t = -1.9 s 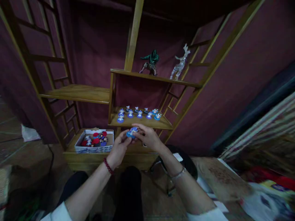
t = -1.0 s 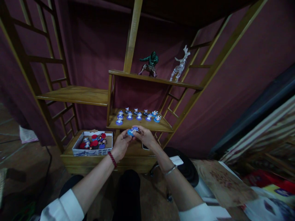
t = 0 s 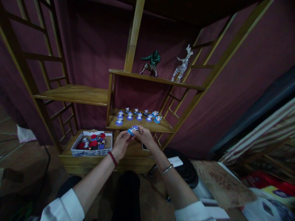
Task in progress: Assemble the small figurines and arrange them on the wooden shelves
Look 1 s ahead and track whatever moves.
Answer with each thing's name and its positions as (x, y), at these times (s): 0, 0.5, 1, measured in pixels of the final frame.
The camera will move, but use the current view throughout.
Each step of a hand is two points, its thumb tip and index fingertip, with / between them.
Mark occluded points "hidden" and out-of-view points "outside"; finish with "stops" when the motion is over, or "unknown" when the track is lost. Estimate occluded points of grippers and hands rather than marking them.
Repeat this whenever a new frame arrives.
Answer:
small white and purple duck figurine: (135, 128) (130, 134) (112, 145)
light blue round base: (130, 132) (126, 137) (106, 151)
left hand: (132, 133)/(130, 133) (127, 139)/(124, 139) (109, 149)/(107, 148)
right hand: (133, 131)/(133, 128) (129, 137)/(128, 133) (110, 148)/(110, 144)

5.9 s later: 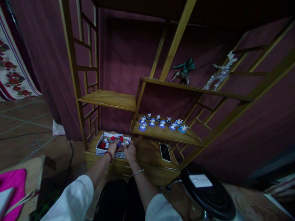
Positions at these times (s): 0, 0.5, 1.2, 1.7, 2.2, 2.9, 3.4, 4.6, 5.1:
small white and purple duck figurine: (127, 143) (129, 143) (134, 153) (138, 166) (134, 164) (131, 156) (130, 153) (128, 153) (132, 154)
purple round base: hidden (121, 145) (125, 158) (128, 174) (126, 171) (125, 164) (125, 160) (125, 161) (128, 163)
right hand: (127, 144)/(127, 142) (127, 143)/(128, 140) (132, 156)/(134, 149) (134, 171)/(136, 158) (132, 170)/(133, 156) (130, 164)/(129, 152) (129, 159)/(128, 148) (128, 157)/(124, 149) (132, 160)/(129, 151)

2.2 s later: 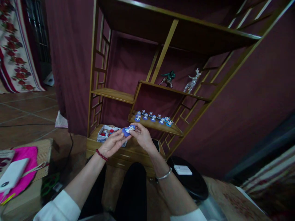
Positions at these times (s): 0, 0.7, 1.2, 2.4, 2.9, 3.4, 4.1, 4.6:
small white and purple duck figurine: (131, 128) (129, 124) stops
left hand: (125, 134)/(127, 129) (123, 130)/(125, 128) (123, 129)/(124, 128) (123, 127)/(126, 127) (125, 129)/(127, 129) (124, 129)/(127, 129) (125, 130)/(127, 131) (122, 130)/(124, 130)
right hand: (130, 131)/(131, 125) (129, 128)/(129, 122) (128, 127)/(128, 121) (128, 125)/(126, 121) (130, 127)/(129, 122) (130, 127)/(128, 121) (129, 129)/(127, 124) (128, 128)/(127, 120)

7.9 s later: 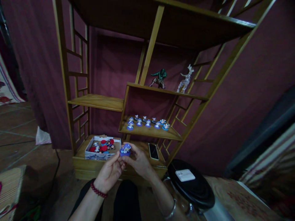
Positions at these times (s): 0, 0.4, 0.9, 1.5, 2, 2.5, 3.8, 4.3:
small white and purple duck figurine: (126, 149) (135, 147) (142, 137) (143, 129) (142, 127) stops
purple round base: (124, 153) (133, 150) (141, 140) (142, 131) (141, 129) stops
left hand: (121, 152)/(122, 151) (129, 151)/(130, 149) (139, 145)/(138, 139) (144, 139)/(142, 131) (143, 135)/(141, 128) (142, 135)/(139, 128) (140, 137)/(138, 129) (140, 138)/(138, 129)
right hand: (123, 158)/(123, 145) (132, 154)/(132, 143) (139, 143)/(139, 136) (140, 132)/(142, 127) (140, 131)/(141, 124) stops

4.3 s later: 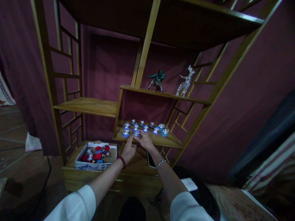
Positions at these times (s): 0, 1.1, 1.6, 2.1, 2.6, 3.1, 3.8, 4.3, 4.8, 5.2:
left hand: (136, 147)/(135, 136) (133, 153)/(138, 139) (134, 152)/(138, 139) (134, 153)/(138, 139) (134, 153)/(138, 140) (135, 153)/(138, 140) (134, 153)/(138, 140) (134, 153)/(138, 140) (134, 152)/(137, 139) (135, 149)/(137, 138)

